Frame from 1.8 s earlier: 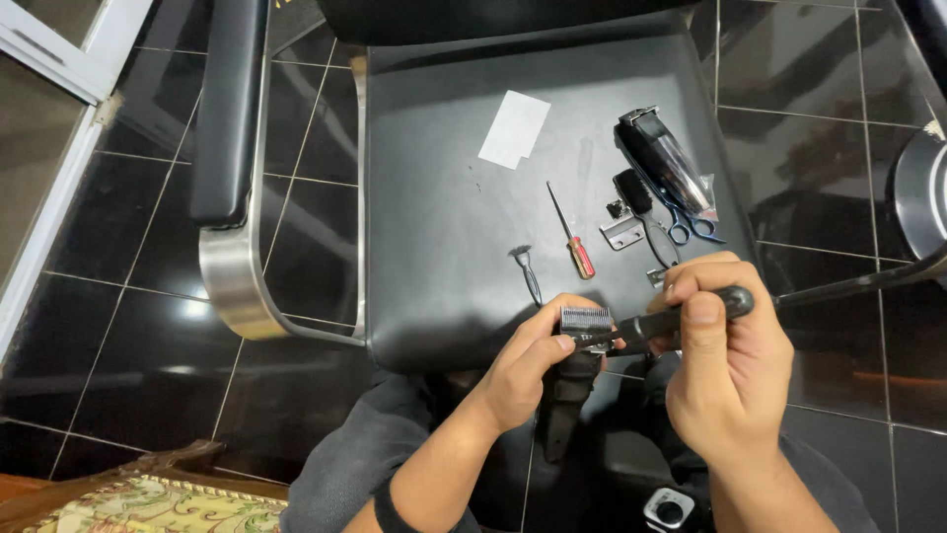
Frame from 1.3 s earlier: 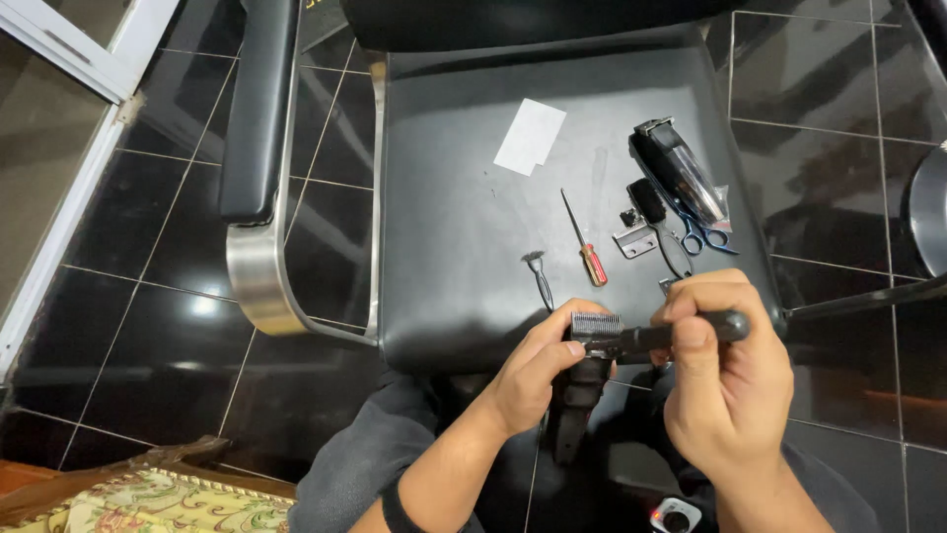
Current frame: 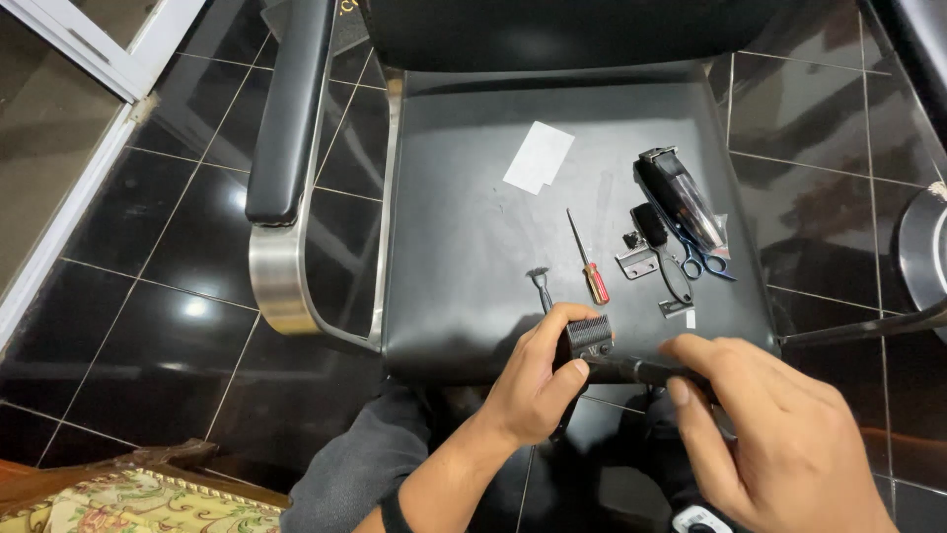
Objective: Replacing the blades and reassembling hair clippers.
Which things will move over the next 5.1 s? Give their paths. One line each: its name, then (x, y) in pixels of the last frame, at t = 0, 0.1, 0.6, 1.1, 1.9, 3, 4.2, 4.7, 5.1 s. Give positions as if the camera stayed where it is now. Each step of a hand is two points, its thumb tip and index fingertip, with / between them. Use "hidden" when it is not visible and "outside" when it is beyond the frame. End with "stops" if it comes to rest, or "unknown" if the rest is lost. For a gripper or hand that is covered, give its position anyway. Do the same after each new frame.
black hair clipper body: (570, 385) (570, 385) (570, 383) (568, 382) (564, 374) (559, 363) (537, 340) (563, 334) (583, 324)
black screwdriver: (663, 375) (661, 374) (661, 372) (659, 366) (660, 371) (651, 372) (607, 311) (587, 312) (595, 309)
dark metal clipper blade: (589, 338) (590, 337) (588, 336) (587, 335) (580, 331) (570, 329) (527, 277) (544, 276) (568, 269)
left hand: (581, 366)/(594, 323) (582, 367)/(595, 323) (579, 365)/(591, 320) (578, 364)/(592, 317) (572, 361)/(583, 314) (592, 341)/(572, 312) (561, 311)/(532, 264) (572, 323)/(537, 279) (592, 345)/(555, 277)
right hand: (678, 389)/(681, 346) (676, 380)/(680, 351) (684, 379)/(683, 356) (685, 375)/(698, 367) (671, 386)/(684, 355) (656, 390)/(676, 364) (596, 346)/(590, 329) (550, 375)/(569, 323) (558, 367)/(569, 319)

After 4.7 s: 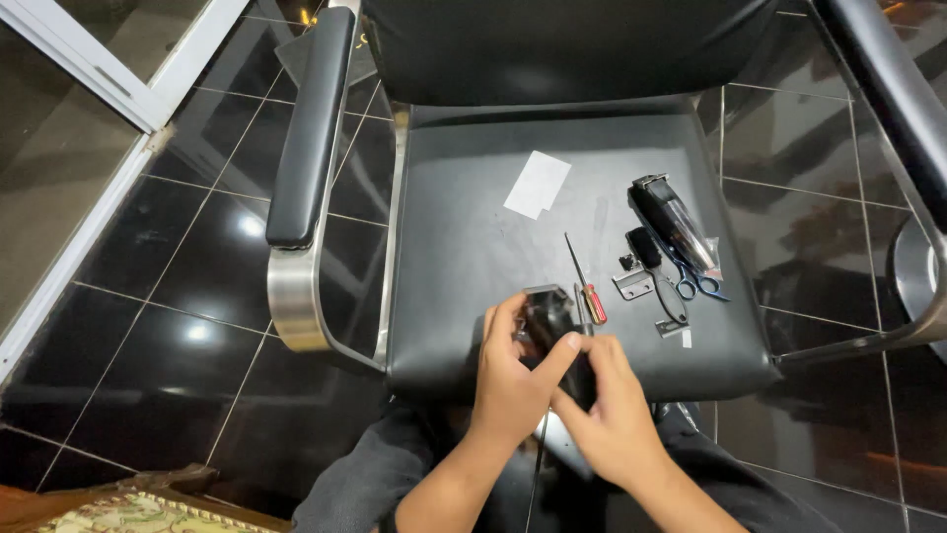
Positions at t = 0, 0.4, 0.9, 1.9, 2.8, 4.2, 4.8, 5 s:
black hair clipper body: (562, 349) (582, 340) (583, 342) (580, 343) (582, 349) (573, 347) (576, 352) (582, 362)
black screwdriver: (586, 329) (594, 326) (604, 322) (602, 322) (595, 298) hidden (573, 296) (565, 302)
dark metal clipper blade: (545, 293) (567, 286) (570, 289) (569, 289) (577, 301) (570, 301) (576, 303) hidden
left hand: (571, 338)/(537, 296) (591, 361)/(555, 294) (595, 365)/(556, 300) (591, 364)/(552, 297) (601, 374)/(554, 312) (594, 367)/(552, 315) (603, 374)/(558, 315) (614, 386)/(562, 321)
right hand: (551, 391)/(569, 339) (558, 382)/(569, 335) (560, 376)/(582, 339) (557, 379)/(579, 338) (551, 386)/(572, 339) (557, 390)/(565, 335) (555, 396)/(559, 331) (563, 406)/(561, 342)

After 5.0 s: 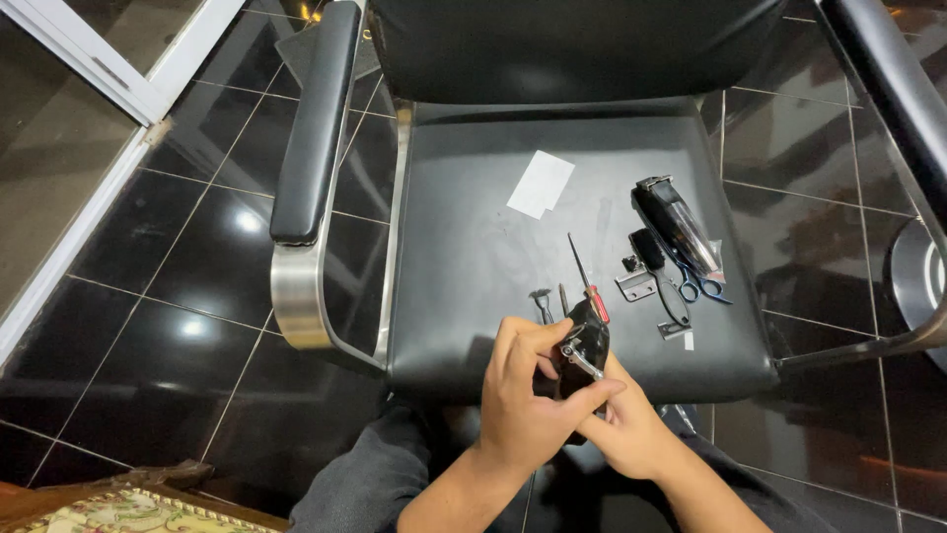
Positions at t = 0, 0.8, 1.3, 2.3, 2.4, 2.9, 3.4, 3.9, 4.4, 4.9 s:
black hair clipper body: (583, 363) (584, 374) (584, 374) (577, 375) (577, 375) (584, 369) (572, 366) (535, 351) (548, 375) (553, 384)
black screwdriver: (565, 303) (552, 315) (552, 315) (549, 313) (549, 313) (558, 306) (572, 306) (638, 330) (678, 341) (681, 353)
dark metal clipper blade: hidden hidden hidden hidden hidden hidden hidden (539, 330) (562, 322) (582, 337)
left hand: (615, 387)/(564, 322) (616, 385)/(567, 330) (614, 382)/(567, 332) (608, 376)/(561, 327) (607, 376)/(560, 327) (611, 379)/(563, 320) (610, 383)/(570, 340) (562, 345)/(537, 316) (568, 333)/(565, 312) (591, 352)/(581, 330)
right hand: (563, 407)/(561, 343) (586, 421)/(564, 363) (584, 428)/(564, 365) (573, 424)/(552, 377) (575, 420)/(552, 373) (566, 413)/(563, 343) (568, 415)/(565, 340) (629, 351)/(644, 315) (674, 348)/(700, 325) (696, 353)/(705, 335)

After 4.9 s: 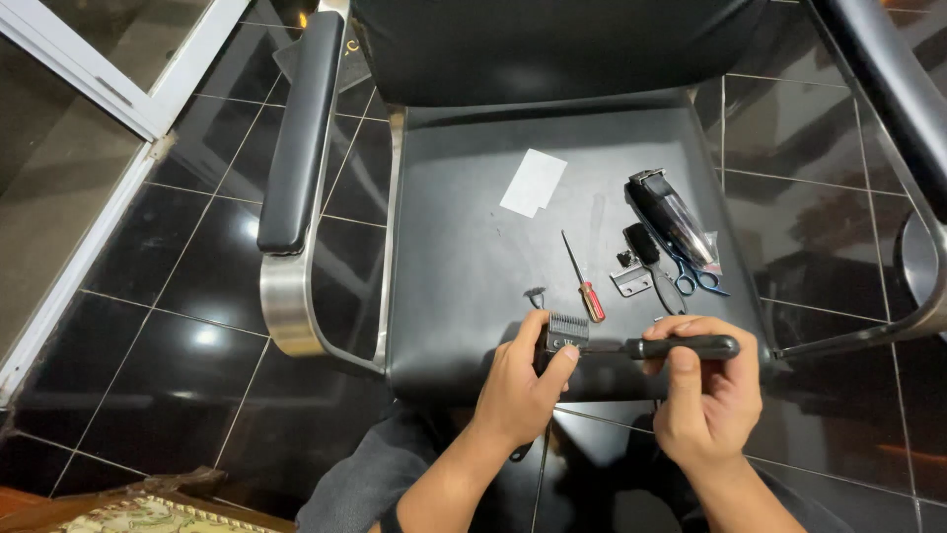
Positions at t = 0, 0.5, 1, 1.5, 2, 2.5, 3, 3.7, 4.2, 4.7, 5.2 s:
black hair clipper body: (539, 382) (540, 381) (536, 387) (543, 381) (534, 392) (536, 400) (543, 403) stops
black screwdriver: (663, 348) (653, 351) (641, 343) (650, 346) (642, 344) (637, 339) (637, 329) stops
left hand: (574, 349)/(566, 328) (573, 351)/(560, 329) (568, 344)/(560, 331) (574, 352)/(558, 332) (568, 351)/(557, 347) (571, 353)/(567, 360) (580, 355)/(574, 362) stops
right hand: (677, 347)/(686, 329) (651, 349)/(675, 330) (658, 345)/(676, 297) (656, 332)/(683, 320) (645, 346)/(678, 306) (640, 343)/(675, 289) (647, 337)/(684, 295) (654, 330)/(685, 290) stops

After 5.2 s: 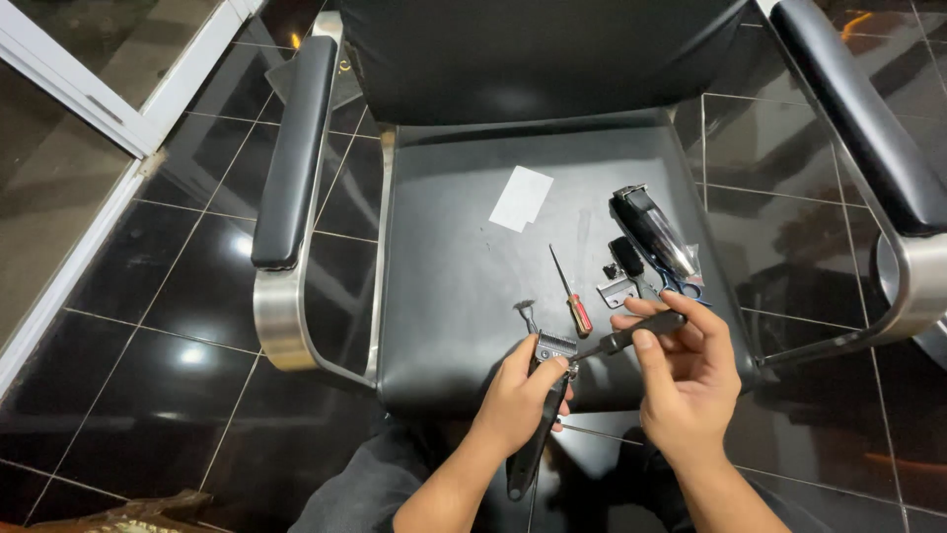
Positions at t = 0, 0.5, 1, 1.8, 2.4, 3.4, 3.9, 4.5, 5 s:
black hair clipper body: (536, 415) (531, 413) (530, 409) (530, 400) (520, 395) (537, 402) (533, 400) (539, 409) (542, 409)
black screwdriver: (630, 336) (624, 333) (614, 343) (595, 329) (600, 333) (637, 355) (608, 360) (607, 351) (604, 352)
dark metal clipper blade: (555, 351) (547, 344) (548, 345) (542, 336) (524, 327) (568, 360) stops
small silver screw: (573, 367) (566, 362) (562, 361) (559, 340) (557, 324) stops
left hand: (562, 358)/(566, 365) (552, 351)/(557, 354) (555, 354)/(553, 350) (543, 351)/(553, 340) (524, 341)/(536, 334) (574, 378)/(566, 352) (567, 368)/(557, 352) (574, 371)/(565, 358) (576, 370)/(565, 369)
right hand: (641, 335)/(666, 295) (619, 340)/(613, 319) (570, 371)/(570, 353) (567, 343)/(569, 336) (568, 347)/(568, 341) (650, 347)/(657, 329) (606, 356)/(625, 320) (602, 364)/(627, 302) (604, 366)/(623, 317)

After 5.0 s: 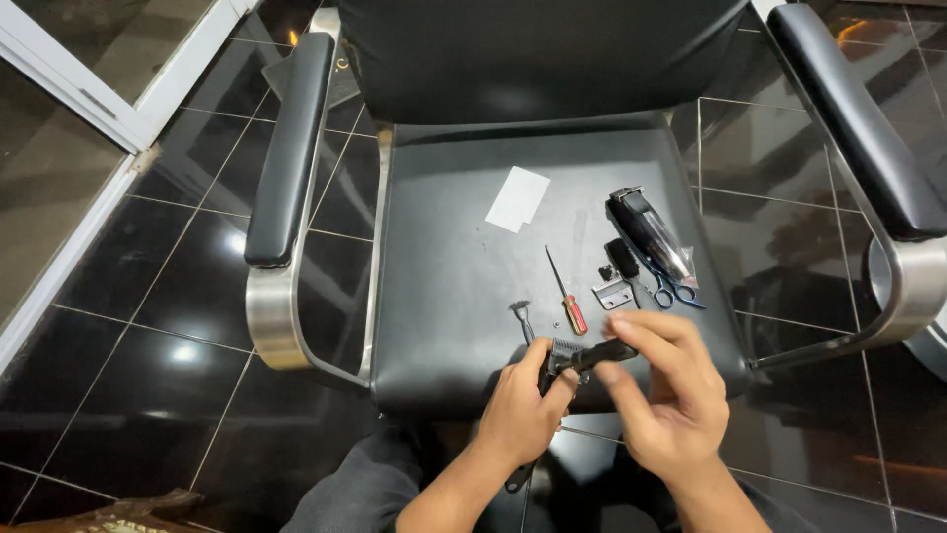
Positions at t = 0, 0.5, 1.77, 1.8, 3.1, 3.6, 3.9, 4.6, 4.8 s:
black screwdriver: (604, 354) (604, 354) (607, 349) (607, 349) (626, 361) (630, 374) (630, 374) (661, 359) (662, 357)
dark metal clipper blade: (567, 357) (565, 357) (569, 358) (569, 358) (560, 350) (563, 348) (565, 346) (608, 337) (611, 333)
left hand: (574, 372)/(563, 371) (575, 369)/(563, 365) (576, 370)/(569, 358) (576, 370)/(569, 356) (565, 362)/(567, 357) (571, 361)/(566, 356) (570, 357)/(568, 364) (561, 353)/(556, 355) (559, 352)/(555, 353)
right hand: (604, 368)/(623, 320) (603, 370)/(624, 334) (610, 362)/(625, 327) (614, 360)/(625, 325) (582, 351)/(578, 336) (588, 347)/(584, 341) (589, 345)/(587, 340) (624, 331)/(630, 332) (626, 329)/(636, 330)

